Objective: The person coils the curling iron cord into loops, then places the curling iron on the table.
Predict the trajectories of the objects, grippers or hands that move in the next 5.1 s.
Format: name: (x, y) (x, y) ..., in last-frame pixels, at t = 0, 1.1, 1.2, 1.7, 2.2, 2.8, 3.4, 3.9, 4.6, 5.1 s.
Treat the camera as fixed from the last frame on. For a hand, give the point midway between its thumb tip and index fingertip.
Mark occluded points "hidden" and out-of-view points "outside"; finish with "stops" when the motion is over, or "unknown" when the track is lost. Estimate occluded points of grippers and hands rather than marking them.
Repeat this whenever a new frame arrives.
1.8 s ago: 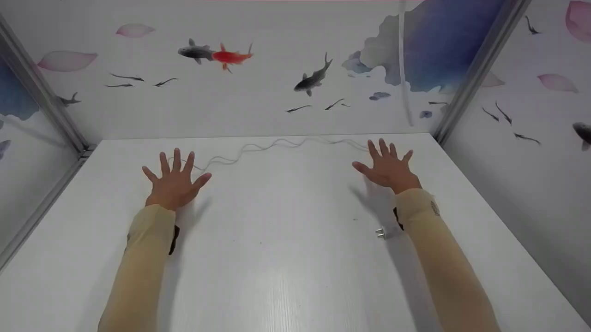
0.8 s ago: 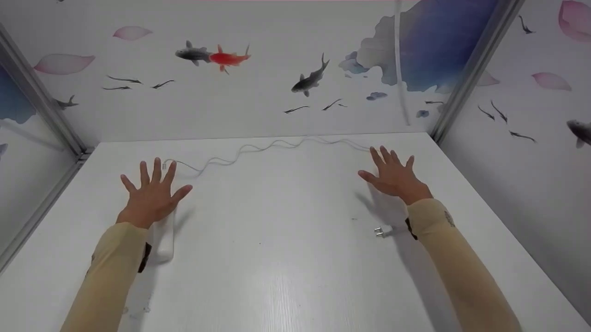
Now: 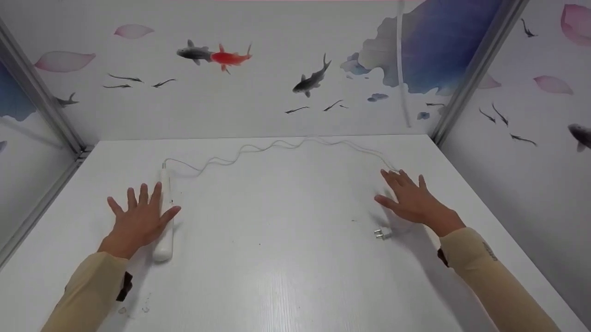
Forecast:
white corded curling iron: (165, 212) (164, 211) (164, 211) (164, 212) (162, 215) (170, 210) (192, 214) (215, 207) (255, 204) (265, 207)
left hand: (177, 197) (169, 219) (170, 220) (172, 219) (168, 223) (171, 213) (201, 216) (227, 210) (264, 210) (270, 213)
right hand: (383, 186) (388, 230) (388, 231) (390, 233) (393, 215) (406, 193) (408, 184) (405, 184) (351, 202) (334, 215)

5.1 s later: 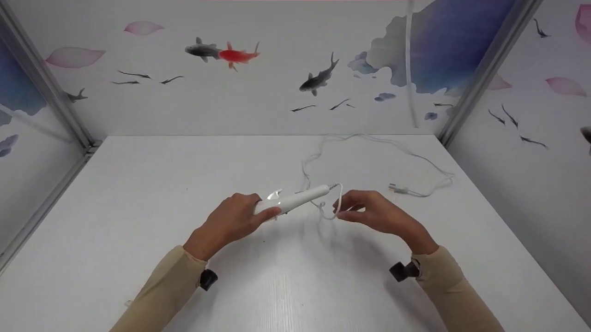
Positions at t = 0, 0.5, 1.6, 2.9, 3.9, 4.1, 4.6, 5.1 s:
white corded curling iron: (271, 206) (277, 208) (284, 215) (288, 227) (284, 221) (289, 227) (290, 229) (282, 215)
left hand: (276, 211) (279, 209) (290, 219) (294, 232) (288, 222) (289, 230) (291, 233) (286, 220)
right hand: (340, 215) (330, 205) (328, 230) (339, 211) (336, 231) (345, 228) (343, 214) (336, 217)

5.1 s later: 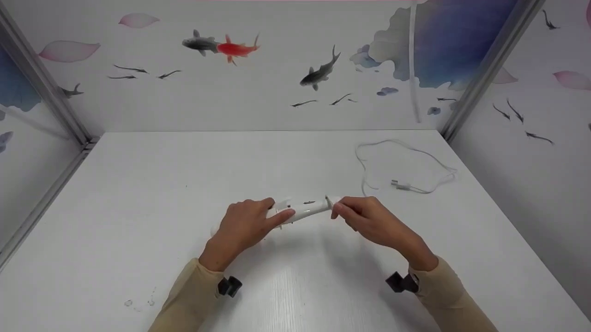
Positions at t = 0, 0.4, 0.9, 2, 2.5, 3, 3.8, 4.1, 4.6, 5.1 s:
white corded curling iron: (283, 213) (283, 214) (288, 217) (294, 225) (285, 211) (287, 212) (297, 229) (299, 237) (298, 232) (286, 210)
left hand: (287, 218) (286, 218) (291, 222) (298, 231) (289, 215) (291, 215) (298, 233) (301, 239) (300, 234) (290, 214)
right hand: (338, 215) (337, 230) (348, 229) (345, 206) (340, 210) (346, 225) (352, 222) (350, 217) (346, 210) (341, 211)

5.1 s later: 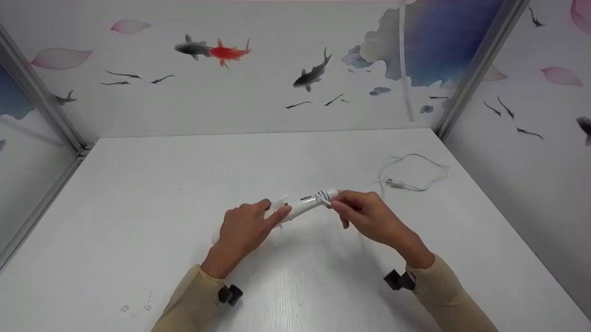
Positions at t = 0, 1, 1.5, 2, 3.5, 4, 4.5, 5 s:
white corded curling iron: (281, 211) (287, 217) (293, 234) (294, 232) (278, 207) (288, 218) (296, 240) (292, 233)
left hand: (285, 215) (288, 221) (294, 237) (296, 235) (279, 210) (289, 222) (295, 242) (295, 236)
right hand: (334, 211) (342, 220) (342, 219) (337, 214) (330, 222) (339, 222) (336, 221) (335, 212)

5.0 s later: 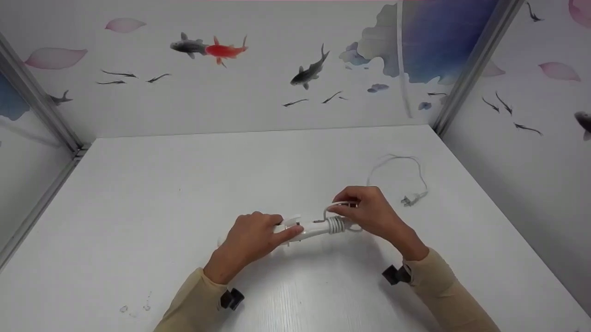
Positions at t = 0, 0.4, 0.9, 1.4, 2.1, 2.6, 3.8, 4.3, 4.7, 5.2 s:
white corded curling iron: (291, 231) (282, 214) (272, 207) (279, 208) (290, 222) (298, 239) (275, 208) (277, 207) (282, 210) (288, 217)
left hand: (294, 234) (285, 216) (274, 207) (282, 212) (291, 225) (298, 242) (280, 209) (280, 210) (286, 213) (293, 217)
right hand: (334, 210) (332, 206) (329, 220) (330, 215) (339, 218) (338, 212) (329, 220) (344, 236) (343, 234) (340, 232)

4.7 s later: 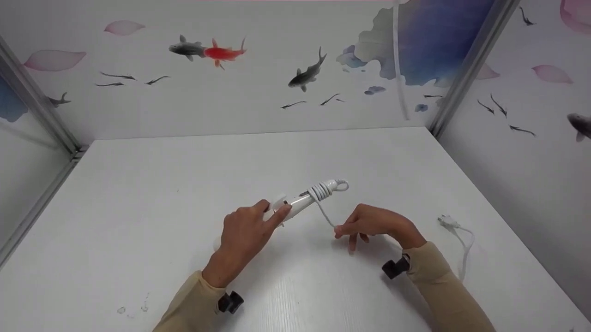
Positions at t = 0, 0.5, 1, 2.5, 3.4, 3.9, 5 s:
white corded curling iron: (280, 211) (286, 218) (296, 238) (283, 222) (273, 211) (286, 222) (297, 241)
left hand: (283, 214) (291, 218) (299, 240) (287, 223) (276, 211) (289, 222) (299, 243)
right hand: (340, 235) (338, 233) (339, 215) (322, 207) (325, 221) (329, 225) (355, 209)

